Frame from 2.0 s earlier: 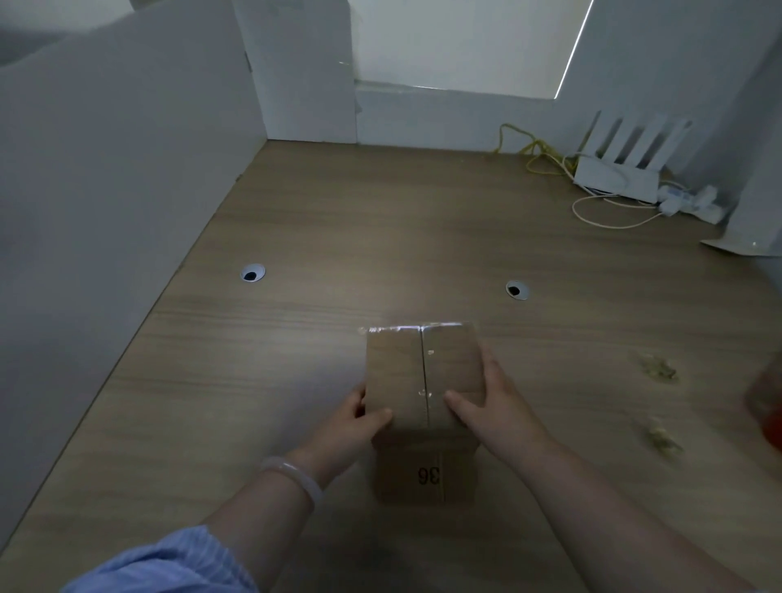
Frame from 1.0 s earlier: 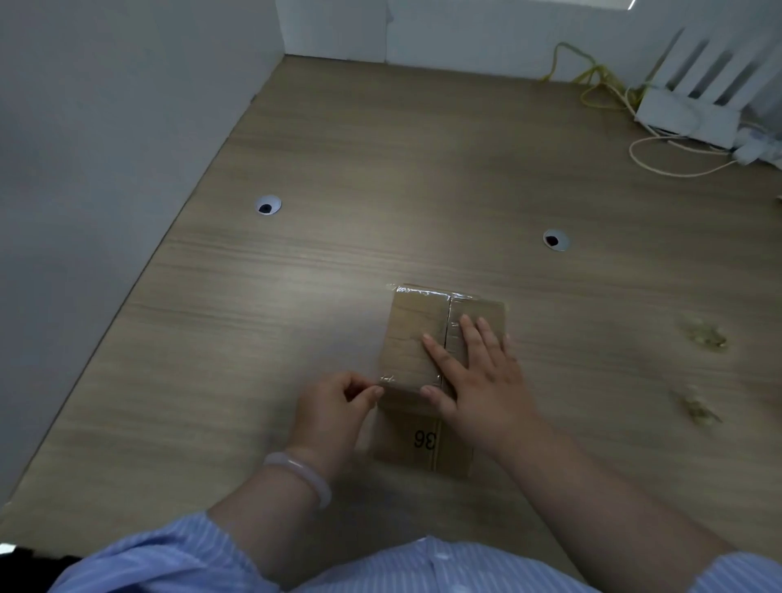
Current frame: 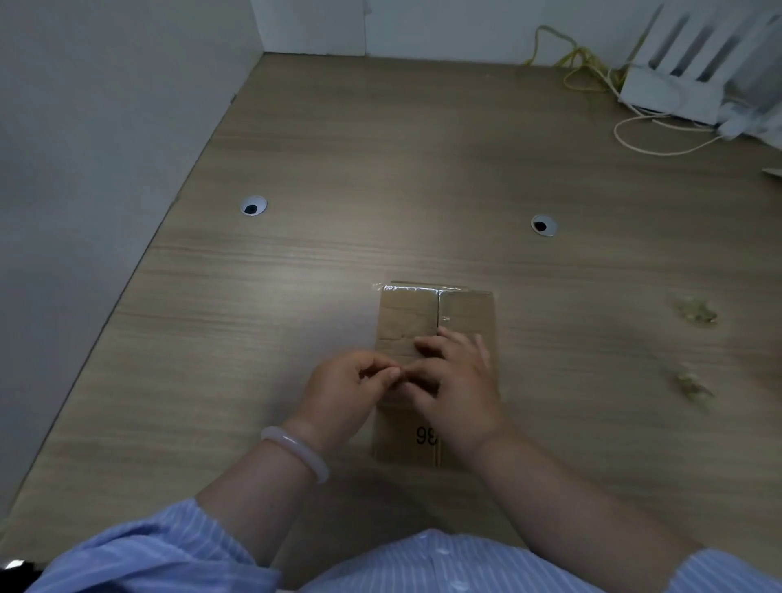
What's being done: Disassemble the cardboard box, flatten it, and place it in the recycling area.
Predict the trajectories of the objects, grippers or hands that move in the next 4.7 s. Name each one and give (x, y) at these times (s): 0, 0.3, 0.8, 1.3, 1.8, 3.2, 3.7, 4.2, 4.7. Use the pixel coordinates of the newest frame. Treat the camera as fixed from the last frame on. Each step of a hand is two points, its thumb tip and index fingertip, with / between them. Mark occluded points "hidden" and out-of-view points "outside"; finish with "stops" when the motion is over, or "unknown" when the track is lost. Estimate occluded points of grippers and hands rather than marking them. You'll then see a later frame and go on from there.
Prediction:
brown cardboard box: (433, 367) (433, 367) (433, 367) (433, 367) (433, 367) (433, 367) (433, 367) (433, 367) (434, 385)
strip of clear packing tape: (430, 342) (433, 343) (451, 355) (457, 357) (459, 361) (467, 360) (463, 352) (451, 348) (451, 348)
left hand: (397, 371)/(404, 372) (394, 374)/(405, 341) (404, 379)/(432, 354) (426, 378)/(425, 372) (431, 385)/(432, 358) (432, 393)/(428, 358) (433, 391)/(426, 362) (433, 390)/(427, 360) (432, 405)/(430, 372)
right hand: (394, 384)/(398, 373) (412, 384)/(416, 381) (480, 368)/(483, 369) (497, 373)/(496, 354) (477, 402)/(472, 399) (514, 398)/(523, 404) (504, 378)/(503, 373) (491, 380)/(515, 351) (494, 355)/(492, 325)

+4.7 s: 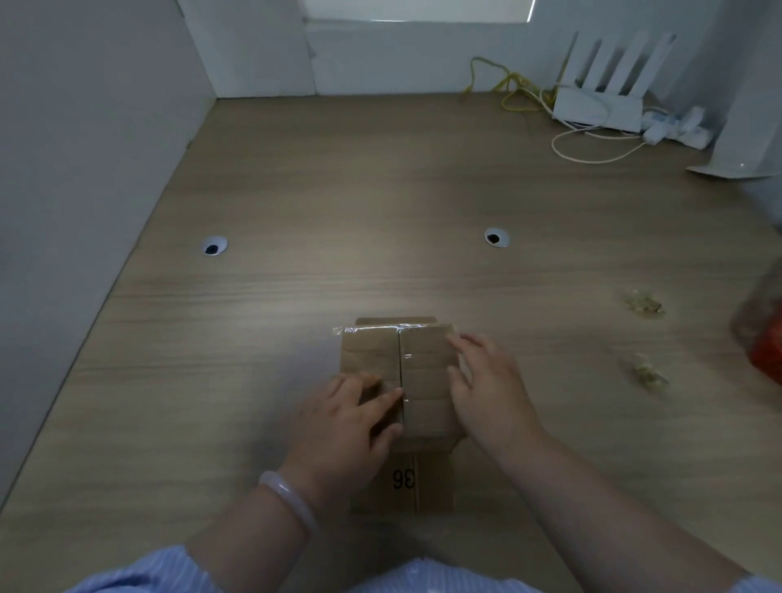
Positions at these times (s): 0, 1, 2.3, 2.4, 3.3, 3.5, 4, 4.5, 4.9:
brown cardboard box: (402, 403) (420, 379) (420, 384) (421, 384) (413, 396) (411, 400) (406, 404) stops
strip of clear packing tape: (402, 373) (374, 356) (376, 364) (375, 366) (370, 381) (370, 386) (366, 404) stops
left hand: (396, 424)/(393, 391) (358, 411)/(355, 392) (374, 398)/(371, 385) (371, 393)/(365, 387) (369, 376)/(363, 376) (343, 347)/(351, 333) (346, 349)/(346, 353) (345, 382)/(338, 363) (351, 392)/(349, 377)
right hand: (452, 367)/(448, 338) (390, 440)/(382, 376) (392, 443)/(410, 359) (393, 444)/(409, 361) (396, 455)/(402, 375) (398, 460)/(399, 378) (398, 403)/(393, 375) stops

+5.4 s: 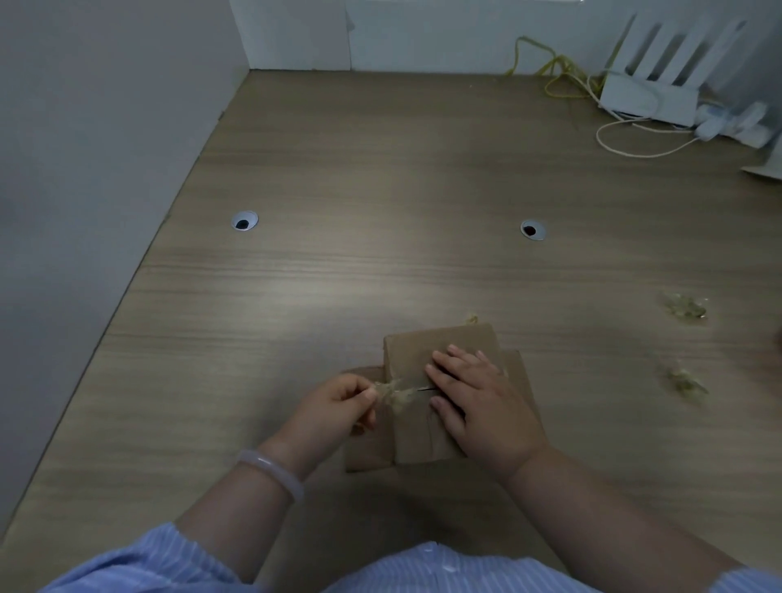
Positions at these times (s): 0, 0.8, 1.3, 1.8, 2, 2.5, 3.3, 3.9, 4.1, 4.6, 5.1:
strip of clear packing tape: (396, 394) (403, 395) (427, 391) (459, 358) (484, 339) (444, 380) (499, 374) (520, 372) (554, 365) (510, 380) (471, 332)
left hand: (374, 392)/(375, 405) (388, 389)/(387, 394) (423, 395)/(426, 394) (435, 407)/(424, 362) (435, 406)/(429, 365) (435, 409)/(426, 374) (432, 410)/(424, 378) (442, 414)/(430, 375) stops
right hand: (434, 394)/(430, 369) (434, 395)/(430, 369) (427, 399)/(430, 386) (465, 362)/(471, 364) (483, 351)/(493, 346) (457, 399)/(458, 384) (509, 370)/(502, 365) (532, 371)/(535, 367) (557, 367)/(572, 356) (514, 383)/(519, 377) (471, 323)/(474, 320)

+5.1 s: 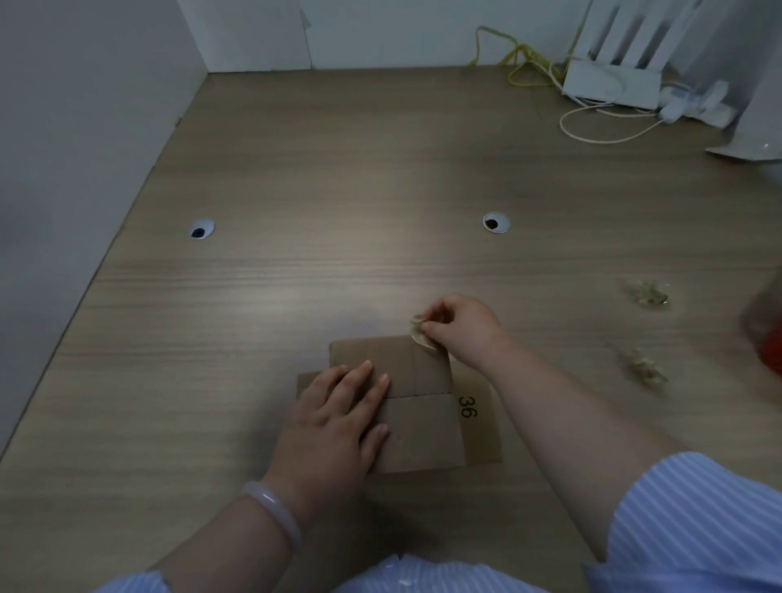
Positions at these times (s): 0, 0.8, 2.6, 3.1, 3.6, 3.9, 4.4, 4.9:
brown cardboard box: (395, 406) (396, 371) (413, 384) (444, 376) (472, 369) (527, 363) (543, 368) (540, 367)
strip of clear packing tape: (423, 333) (478, 356) (751, 364) outside outside outside outside outside
left hand: (382, 423)/(378, 381) (399, 377)/(381, 344) (397, 383)/(371, 350) unknown
right hand: (421, 324)/(423, 321) (479, 363)/(477, 349) (730, 374)/(729, 373) outside outside outside outside outside/(774, 331)

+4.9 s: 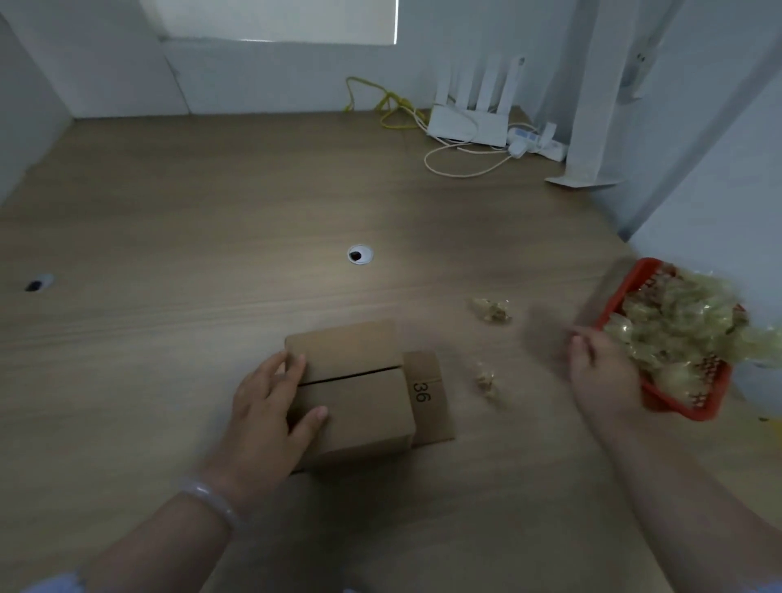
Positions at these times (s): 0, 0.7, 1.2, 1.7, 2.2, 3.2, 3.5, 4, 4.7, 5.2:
brown cardboard box: (357, 395) (208, 438) (195, 447) (189, 447) (192, 447) (189, 424) (180, 407) (225, 465) (245, 459) (246, 458)
left hand: (324, 402)/(299, 359) (114, 424)/(154, 457) (191, 467)/(151, 376) (193, 455)/(157, 376) (188, 453)/(143, 367) (155, 448)/(103, 358) (62, 478)/(91, 393) (149, 580)/(191, 491) (242, 482)/(238, 430) (199, 479)/(190, 436)
right hand: (573, 339)/(563, 337) (298, 421)/(265, 442) (184, 466)/(253, 378) (199, 416)/(233, 392) (179, 443)/(235, 379) (267, 408)/(255, 390) (268, 404)/(276, 368) (292, 477)/(316, 424) (256, 465)/(268, 414) (292, 459)/(320, 410)

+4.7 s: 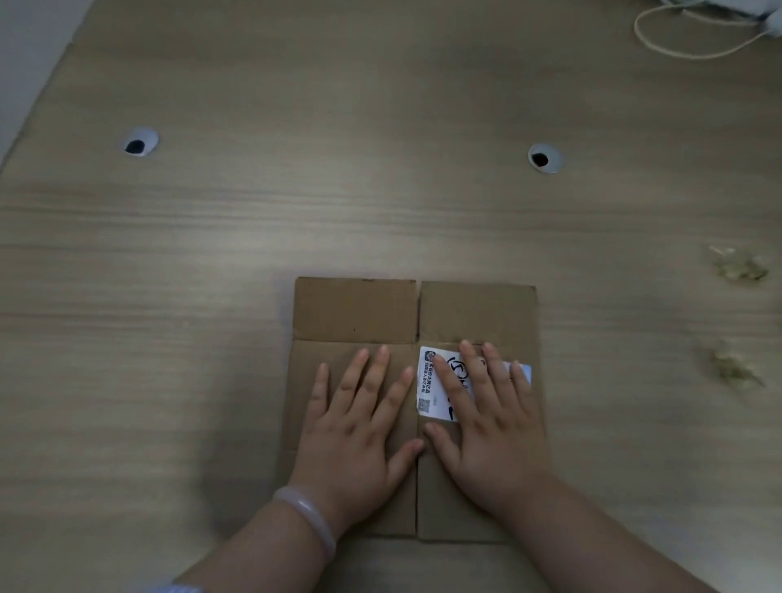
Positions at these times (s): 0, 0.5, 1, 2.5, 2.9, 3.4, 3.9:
brown cardboard box: (417, 410) (417, 408) (420, 416) hidden hidden hidden outside
left hand: (418, 438)/(403, 372) (368, 426)/(344, 368) (342, 428)/(286, 372) unknown
right hand: (430, 420)/(441, 359) (477, 421)/(502, 364) (515, 431)/(562, 377) unknown

